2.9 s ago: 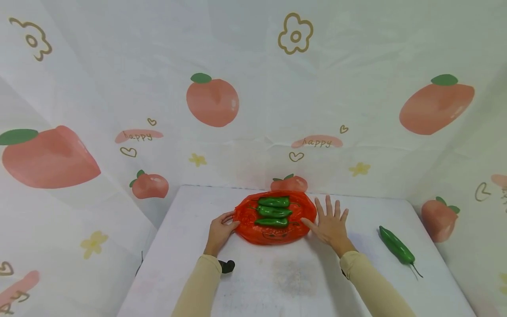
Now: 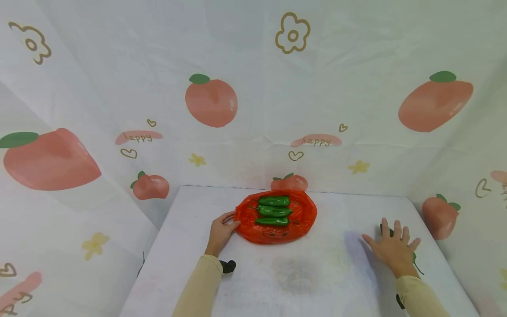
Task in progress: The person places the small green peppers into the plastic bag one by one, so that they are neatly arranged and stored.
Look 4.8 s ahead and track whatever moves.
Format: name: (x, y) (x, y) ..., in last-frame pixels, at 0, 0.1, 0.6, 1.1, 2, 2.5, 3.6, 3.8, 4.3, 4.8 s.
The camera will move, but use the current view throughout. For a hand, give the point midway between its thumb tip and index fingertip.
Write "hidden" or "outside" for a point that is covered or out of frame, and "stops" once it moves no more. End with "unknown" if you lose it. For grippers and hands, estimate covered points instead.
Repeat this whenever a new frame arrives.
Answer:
small green pepper: (391, 235) (391, 235) (391, 235) (391, 235) (395, 239) (392, 234) (368, 220) (364, 218) (349, 215) (339, 215)
right hand: (375, 229) (378, 230) (391, 234) (395, 239) (399, 244) (397, 239) (372, 223) (368, 220) (352, 217) (341, 217)

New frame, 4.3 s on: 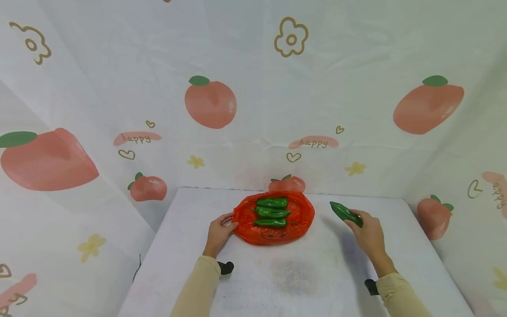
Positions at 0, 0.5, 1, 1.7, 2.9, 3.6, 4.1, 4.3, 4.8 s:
small green pepper: (347, 215) (337, 215) (331, 214) (317, 209) (289, 205) (279, 203) (272, 203) stops
right hand: (349, 218) (338, 217) (332, 216) (319, 210) (293, 207) (283, 203) (275, 203) stops

